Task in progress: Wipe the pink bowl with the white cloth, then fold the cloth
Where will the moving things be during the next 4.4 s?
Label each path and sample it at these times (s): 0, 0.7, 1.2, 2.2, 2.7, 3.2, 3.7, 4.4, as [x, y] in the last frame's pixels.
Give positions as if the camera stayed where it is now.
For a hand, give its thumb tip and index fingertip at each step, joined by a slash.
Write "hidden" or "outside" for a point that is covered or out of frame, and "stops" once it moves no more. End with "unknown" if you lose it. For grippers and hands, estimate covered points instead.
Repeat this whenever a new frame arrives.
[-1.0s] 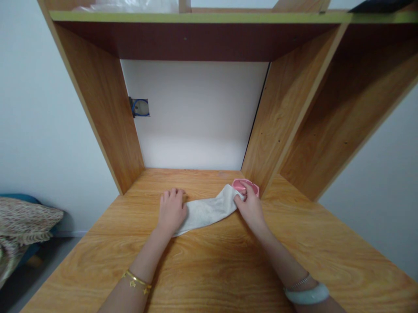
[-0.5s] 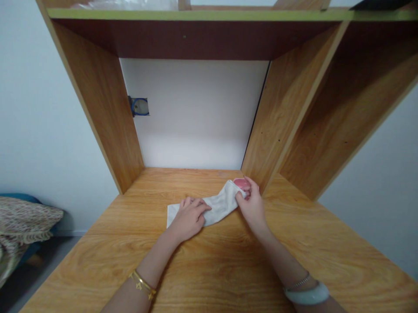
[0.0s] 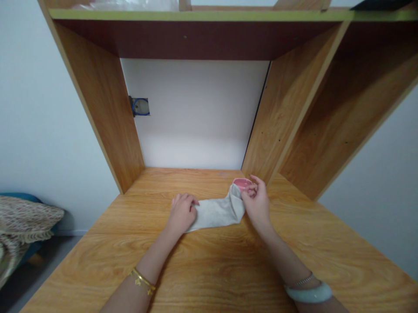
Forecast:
white cloth: [214, 211] [212, 213] [224, 209] [207, 212] [210, 213] [231, 219] [252, 218] [255, 220]
left hand: [191, 208]/[198, 206] [175, 198]/[174, 200] [192, 210]/[198, 207] [189, 203]/[188, 211] [189, 206]/[188, 206] [191, 196]/[190, 210] [195, 198]/[192, 213] [203, 211]/[203, 201]
right hand: [243, 191]/[249, 177] [242, 194]/[245, 183] [251, 184]/[260, 173] [224, 202]/[213, 190] [232, 206]/[224, 202] [253, 217]/[245, 218] [273, 212]/[267, 217] [200, 222]/[199, 206]

